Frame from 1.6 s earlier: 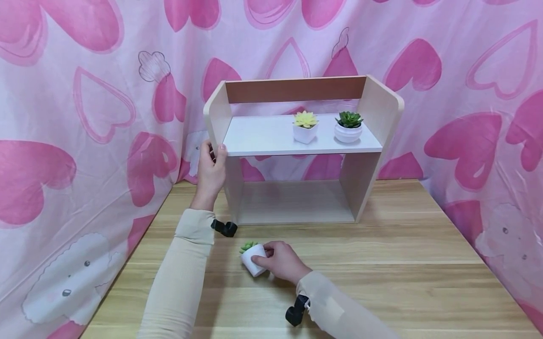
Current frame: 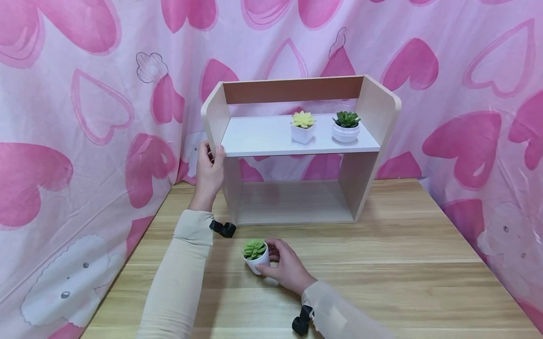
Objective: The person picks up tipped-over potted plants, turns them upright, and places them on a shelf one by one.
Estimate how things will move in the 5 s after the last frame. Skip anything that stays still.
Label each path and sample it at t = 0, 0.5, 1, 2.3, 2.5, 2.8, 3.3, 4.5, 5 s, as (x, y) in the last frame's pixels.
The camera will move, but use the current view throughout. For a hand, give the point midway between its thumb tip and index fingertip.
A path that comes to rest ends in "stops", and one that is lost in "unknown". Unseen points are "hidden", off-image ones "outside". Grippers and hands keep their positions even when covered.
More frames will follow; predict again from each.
light green succulent in a round white pot: (256, 256) (257, 258) (257, 258) (263, 238) (264, 232) (266, 221) (268, 205) (269, 147) (266, 138)
right hand: (260, 256) (261, 261) (260, 260) (264, 238) (266, 232) (268, 221) (269, 204) (271, 142) (268, 133)

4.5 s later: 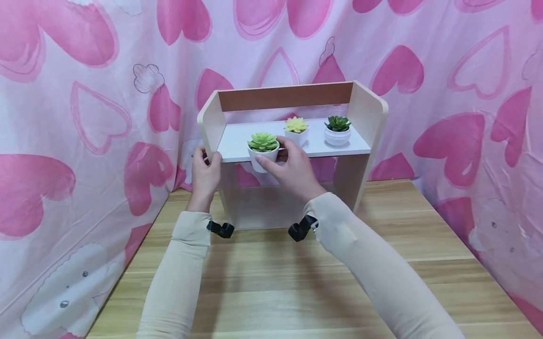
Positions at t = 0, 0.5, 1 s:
light green succulent in a round white pot: (264, 152) (261, 143) (258, 135)
right hand: (265, 147) (262, 138) (261, 130)

